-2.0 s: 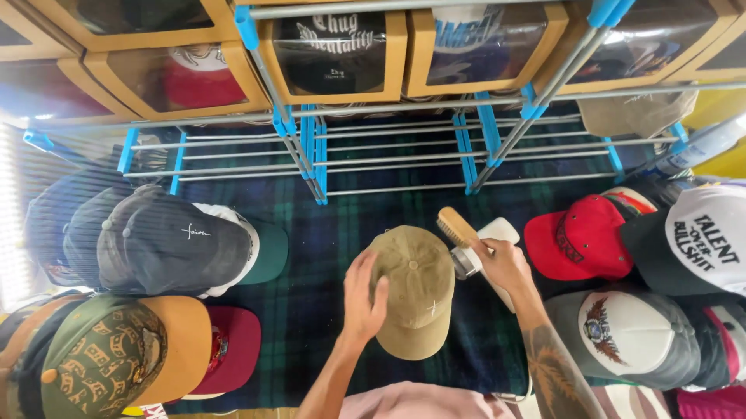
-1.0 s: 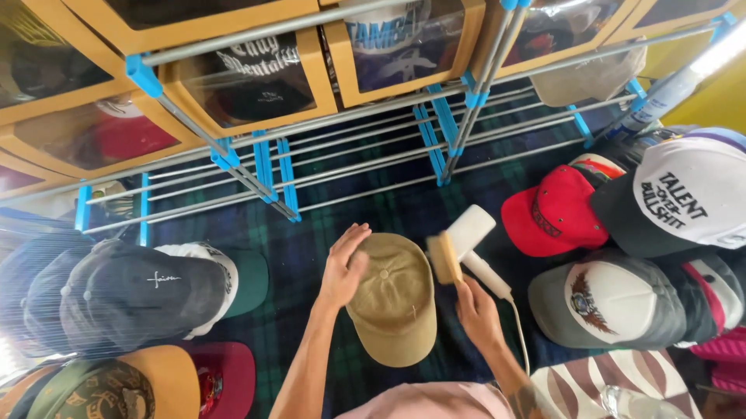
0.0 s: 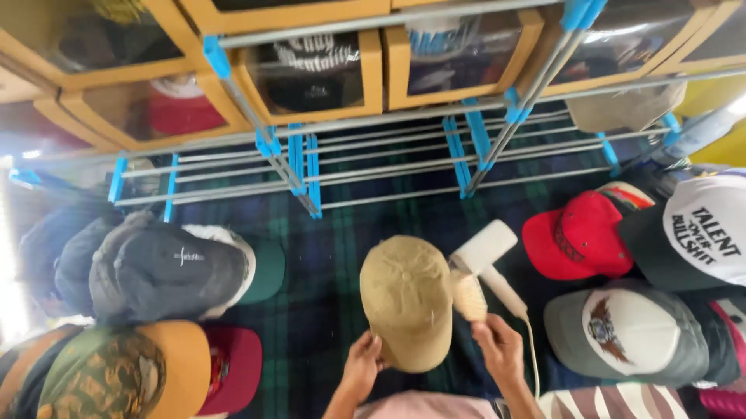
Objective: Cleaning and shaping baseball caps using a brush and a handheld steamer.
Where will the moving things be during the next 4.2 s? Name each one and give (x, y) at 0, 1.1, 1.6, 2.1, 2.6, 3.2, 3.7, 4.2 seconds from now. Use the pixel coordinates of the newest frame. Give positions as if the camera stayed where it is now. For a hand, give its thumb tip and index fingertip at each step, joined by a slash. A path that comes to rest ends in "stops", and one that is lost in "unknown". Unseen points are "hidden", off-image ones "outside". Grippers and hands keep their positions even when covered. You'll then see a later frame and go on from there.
wooden brush: (472, 305) (459, 355) (467, 333) (375, 332) (394, 351) (492, 316) (499, 304) (476, 315)
left hand: (380, 336)/(387, 332) (373, 331)/(384, 334) (372, 330)/(383, 335) (344, 329)/(389, 320) (352, 328)/(387, 324) (372, 328)/(385, 320) stops
right hand: (477, 325)/(474, 331) (465, 365)/(479, 364) (475, 338)/(481, 332) (386, 347)/(399, 357) (413, 357)/(421, 360) (507, 323)/(505, 320) (513, 311)/(516, 303) (486, 320)/(484, 314)

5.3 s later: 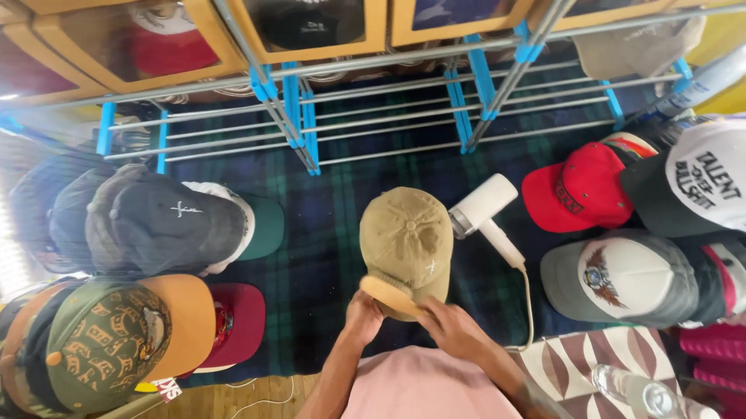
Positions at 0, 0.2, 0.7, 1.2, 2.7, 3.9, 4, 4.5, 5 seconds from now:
khaki baseball cap: (407, 248) (402, 253) (403, 253) (406, 250) (404, 251) (418, 230) (422, 214) (393, 205) (399, 203)
wooden brush: (399, 300) (471, 292) (482, 298) (490, 302) (434, 177) hidden hidden hidden hidden
left hand: (375, 286)/(382, 280) (367, 281)/(380, 275) (370, 280)/(381, 275) (369, 279)/(382, 272) (375, 274)/(385, 265) (395, 181)/(391, 175) (377, 159)/(379, 158) (389, 125)/(407, 108) (379, 153)/(382, 110)
right hand: (419, 315)/(416, 310) (492, 300)/(490, 298) (494, 300)/(501, 303) (502, 306)/(516, 319) (432, 169)/(465, 184) (447, 252)/(444, 236) (454, 235)/(451, 225) (439, 204)/(427, 201) (463, 191)/(438, 196)

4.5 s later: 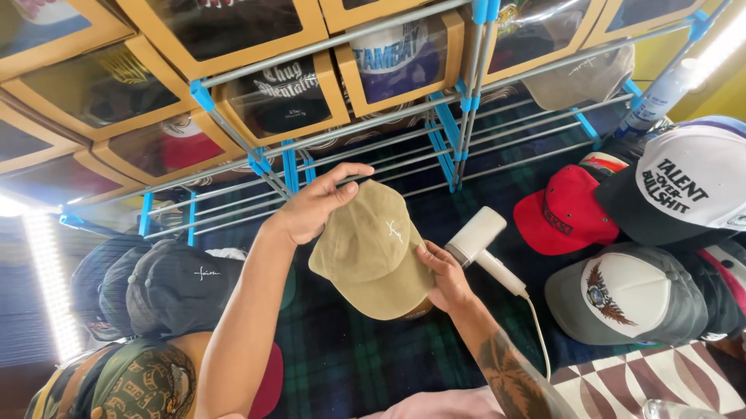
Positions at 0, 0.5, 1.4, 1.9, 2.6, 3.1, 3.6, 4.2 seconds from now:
khaki baseball cap: (371, 249) (373, 247) (334, 210) (326, 230) (380, 244) (441, 220) (532, 109) (555, 75)
left hand: (354, 183)/(368, 168) (348, 207)/(347, 172) (293, 226)/(317, 187) (263, 225)/(331, 183) (343, 265)/(341, 227) (444, 199)/(448, 194) (595, 108)/(590, 111) (599, 71)/(598, 56)
right hand: (415, 244)/(406, 242) (432, 230)/(410, 237) (393, 234)/(396, 248) (393, 265)/(389, 238) (435, 209)/(426, 194) (463, 262)/(456, 246) (533, 163)/(545, 148) (559, 111)/(572, 94)

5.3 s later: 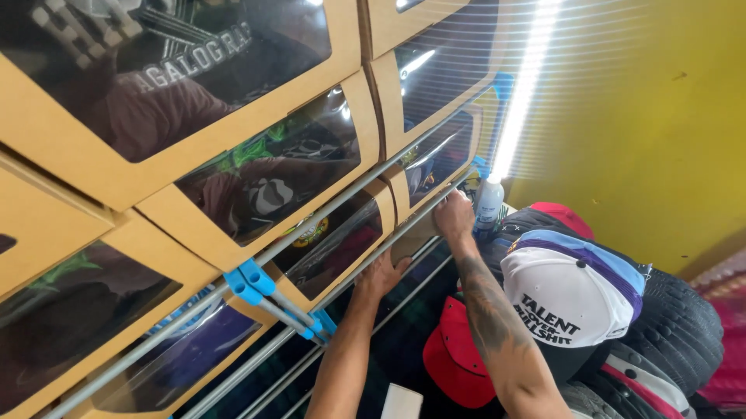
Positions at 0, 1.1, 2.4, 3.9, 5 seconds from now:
khaki baseball cap: (414, 236) (397, 265) stops
left hand: (409, 262)/(387, 235) outside outside outside outside
right hand: (442, 196)/(443, 197) outside outside outside outside

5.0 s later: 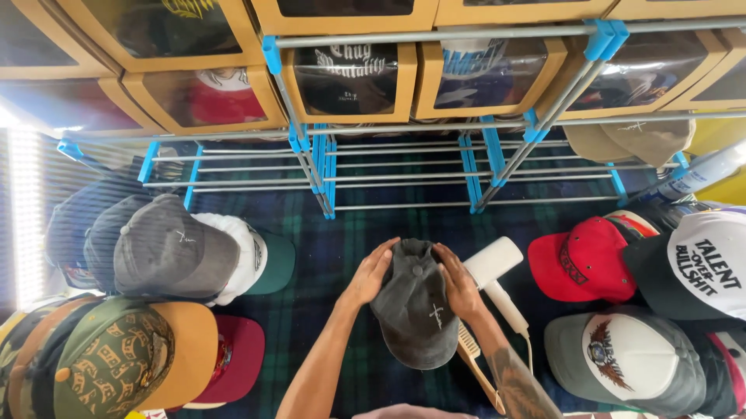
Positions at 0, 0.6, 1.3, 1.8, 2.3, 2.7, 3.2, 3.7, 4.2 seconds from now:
white handheld steamer: (493, 269) (493, 269) (493, 269) (493, 269) (493, 269) (492, 273) (549, 342) (467, 408) (413, 417)
left hand: (387, 250)/(400, 241) (371, 246)/(394, 242) (378, 291)/(372, 263) (408, 312)/(375, 274) (379, 304)/(368, 278) (389, 341)/(384, 333) (390, 342)/(389, 340) (384, 340)/(388, 337) (339, 340)/(359, 340)
right hand: (441, 264)/(434, 245) (447, 261)/(437, 247) (464, 282)/(449, 266) (438, 303)/(454, 275) (467, 290)/(486, 275) (491, 303)/(503, 292) (516, 363)/(514, 371) outside outside

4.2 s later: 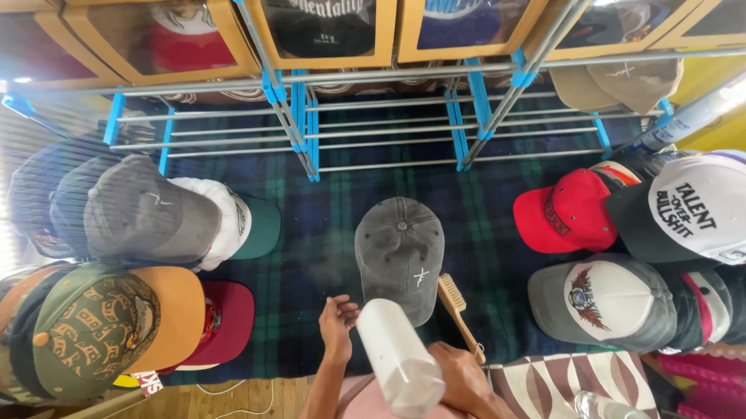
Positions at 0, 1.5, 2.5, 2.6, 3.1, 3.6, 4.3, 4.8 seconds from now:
charcoal baseball cap with white script: (399, 258) (397, 275) (398, 259) stops
white handheld steamer: (400, 357) (412, 224) (494, 293) (459, 306) (477, 251) (514, 296) (478, 234) (479, 235)
left hand: (328, 298)/(349, 297) (370, 302)/(376, 302) (370, 306)/(377, 309) (368, 305)/(375, 310) (369, 305)/(376, 308) (370, 303)/(375, 307) (367, 303)/(372, 309) (373, 294)/(373, 299)
right hand: (422, 370)/(428, 367) (434, 267)/(428, 262) (477, 324)/(475, 322) (477, 317)/(475, 314) (472, 295)/(464, 289) (501, 329)/(508, 313) (481, 260)/(493, 259) (474, 271)/(492, 259)

